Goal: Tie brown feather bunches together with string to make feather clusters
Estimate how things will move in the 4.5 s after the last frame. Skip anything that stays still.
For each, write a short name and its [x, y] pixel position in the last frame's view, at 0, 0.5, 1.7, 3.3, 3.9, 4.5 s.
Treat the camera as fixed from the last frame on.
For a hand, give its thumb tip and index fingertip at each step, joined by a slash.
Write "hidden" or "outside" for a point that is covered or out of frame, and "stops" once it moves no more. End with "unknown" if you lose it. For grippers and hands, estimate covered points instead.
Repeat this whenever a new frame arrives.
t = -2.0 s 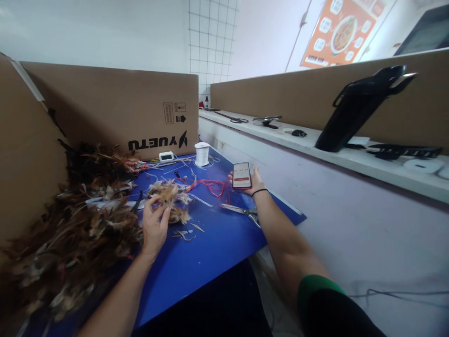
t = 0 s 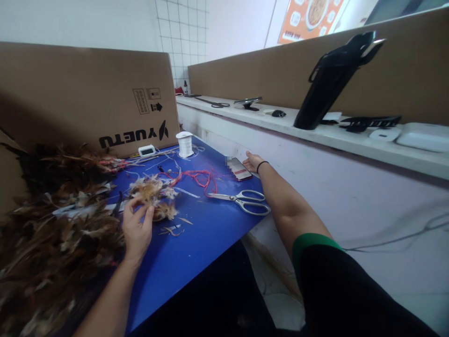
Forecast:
tan and brown feather bunch: [147, 194] [144, 193] [141, 193] [158, 199] [154, 197] [156, 203]
left hand: [152, 209]/[152, 206] [151, 208]/[152, 206] [144, 207]/[145, 204] [158, 209]/[162, 212] [157, 210]/[160, 214] [159, 213]/[161, 217]
right hand: [247, 152]/[242, 161] [250, 153]/[242, 161] [168, 197]/[165, 196] [163, 206]/[165, 205] [170, 189]/[173, 188] [161, 204]/[161, 207]

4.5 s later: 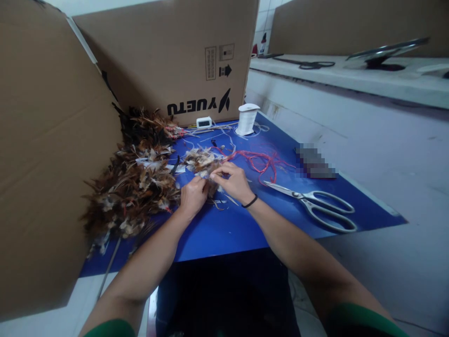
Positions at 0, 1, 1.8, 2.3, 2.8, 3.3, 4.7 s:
tan and brown feather bunch: [208, 172] [209, 170] [212, 169] [206, 163] [201, 161] [206, 166] [214, 172]
left hand: [208, 183]/[208, 187] [207, 181]/[207, 187] [211, 181]/[208, 193] [205, 176]/[208, 181] [198, 171]/[201, 175] [207, 176]/[209, 180] [213, 181]/[214, 187]
right hand: [213, 175]/[212, 177] [214, 173]/[215, 172] [211, 181]/[212, 179] [219, 175]/[218, 172] [221, 185]/[214, 183] [220, 184]/[217, 184] [222, 182]/[220, 182]

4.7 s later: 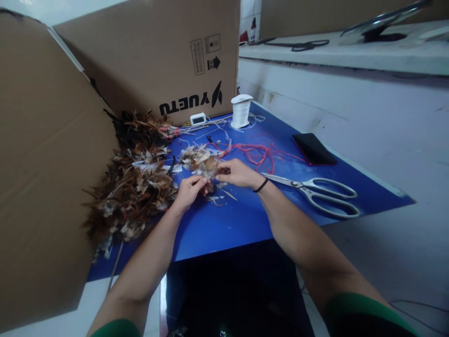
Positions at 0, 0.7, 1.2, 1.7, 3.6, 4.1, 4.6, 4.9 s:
tan and brown feather bunch: [208, 169] [212, 173] [212, 173] [211, 170] [183, 160] [173, 158] [168, 157] [159, 156]
left hand: [208, 179]/[210, 184] [210, 181]/[208, 194] [210, 183]/[208, 194] [209, 182]/[206, 193] [185, 168]/[190, 172] [180, 166]/[185, 169] [176, 166]/[182, 168] [171, 164]/[176, 167]
right hand: [217, 178]/[216, 178] [216, 180]/[223, 179] [217, 181]/[219, 181] [214, 180]/[218, 181] [227, 156]/[222, 155] [215, 145]/[217, 142] [239, 124]/[237, 121] [217, 158]/[211, 153]

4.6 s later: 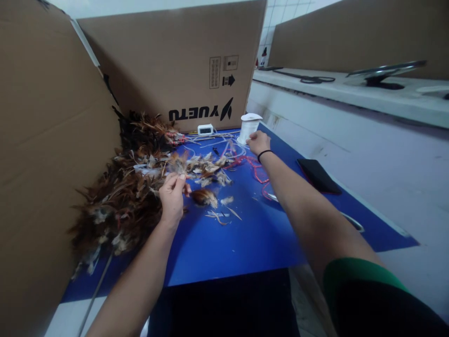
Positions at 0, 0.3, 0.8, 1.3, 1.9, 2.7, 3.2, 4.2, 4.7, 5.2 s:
tan and brown feather bunch: [177, 166] [168, 163] [165, 162] [170, 164] [179, 165] [195, 168] [200, 170] [208, 173] stops
large silver scissors: [330, 214] [330, 214] [330, 214] [330, 214] [331, 217] [346, 219] stops
red string bundle: [253, 168] [253, 168] [253, 168] [253, 168] [253, 168] [271, 170] [267, 165] [275, 169] [257, 172] [257, 172]
small dark brown feather tuft: [204, 198] [204, 198] [209, 180] [216, 179] stops
left hand: [184, 176]/[189, 179] [179, 174]/[183, 176] [176, 173]/[180, 175] [181, 175]/[185, 178] [188, 177]/[189, 182] [200, 183]/[202, 185] [202, 184]/[205, 188] [209, 189]/[210, 192] stops
right hand: [247, 140]/[246, 138] [224, 172]/[218, 166] [219, 194]/[212, 182] [226, 201]/[218, 191] [303, 212]/[297, 204] [271, 186]/[265, 184] [260, 178]/[256, 178] [265, 158]/[259, 157] [271, 148]/[276, 147] [271, 134]/[272, 137]

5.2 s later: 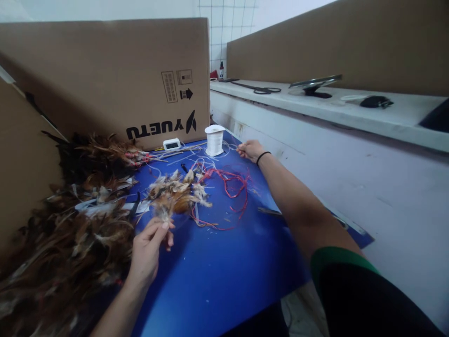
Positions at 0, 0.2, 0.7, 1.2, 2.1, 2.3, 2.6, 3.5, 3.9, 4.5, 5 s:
tan and brown feather bunch: [169, 206] [168, 206] [161, 206] [177, 214] [182, 219] [182, 217] [196, 226] [184, 219] [183, 217] [177, 214] [179, 214]
left hand: [170, 225]/[174, 228] [169, 225]/[174, 228] [164, 225]/[168, 228] [178, 230]/[182, 234] [185, 238]/[186, 249] [195, 251]/[198, 255] [188, 246]/[191, 257] [180, 237]/[181, 247] [190, 247]/[191, 252] [174, 231]/[176, 244] [176, 233]/[181, 238]
right hand: [235, 146]/[236, 149] [234, 145]/[234, 144] [208, 202]/[203, 204] [196, 220]/[191, 222] [192, 237]/[191, 237] [188, 237]/[189, 238] [190, 236]/[193, 235] [188, 247]/[191, 244] [193, 238]/[192, 242] [184, 235]/[180, 232] [187, 232]/[181, 234]

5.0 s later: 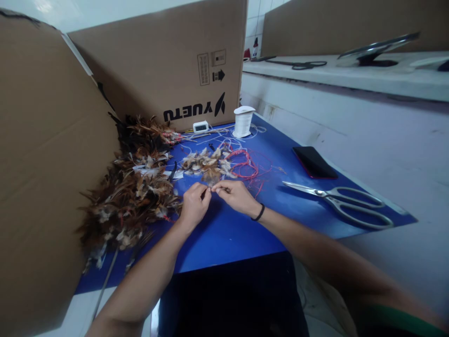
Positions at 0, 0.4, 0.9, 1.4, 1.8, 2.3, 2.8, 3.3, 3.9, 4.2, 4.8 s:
left hand: [208, 189]/[211, 194] [212, 192]/[212, 199] [208, 188]/[210, 186] [211, 188]/[211, 190] [214, 189]/[214, 191] [214, 190]/[214, 192] [215, 191]/[212, 194] [219, 196]/[213, 196] [219, 197]/[216, 202] stops
right hand: [218, 190]/[212, 192] [213, 188]/[222, 197] [215, 186]/[224, 192] [216, 185]/[227, 191] [217, 191]/[226, 193] [218, 193]/[223, 196] [222, 193]/[219, 196] [221, 192]/[218, 195] [226, 193]/[217, 191] [227, 194]/[222, 197] [223, 195]/[220, 199]

